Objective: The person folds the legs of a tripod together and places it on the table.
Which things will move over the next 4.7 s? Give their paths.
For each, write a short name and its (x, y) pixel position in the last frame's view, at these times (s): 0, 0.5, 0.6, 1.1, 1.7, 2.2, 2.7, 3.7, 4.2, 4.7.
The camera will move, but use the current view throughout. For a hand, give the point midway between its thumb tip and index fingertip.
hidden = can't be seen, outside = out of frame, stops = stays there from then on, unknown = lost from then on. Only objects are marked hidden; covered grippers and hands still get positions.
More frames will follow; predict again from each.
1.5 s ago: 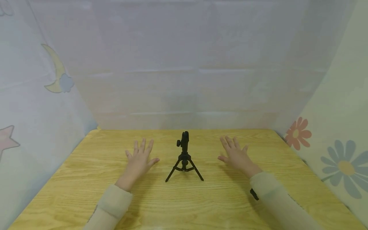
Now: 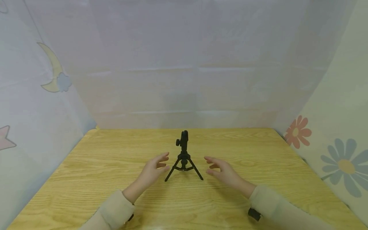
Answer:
left hand: (173, 160) (177, 157) (177, 155) (182, 147) (188, 138) (192, 139) stops
right hand: (209, 165) (203, 168) (202, 168) (198, 169) (197, 167) (194, 169) (194, 168) (194, 167) stops

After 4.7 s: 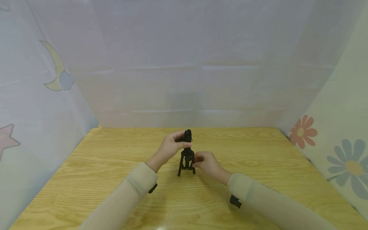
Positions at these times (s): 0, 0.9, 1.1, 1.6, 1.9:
left hand: (195, 139) (194, 139) (195, 139) (183, 147) (185, 163)

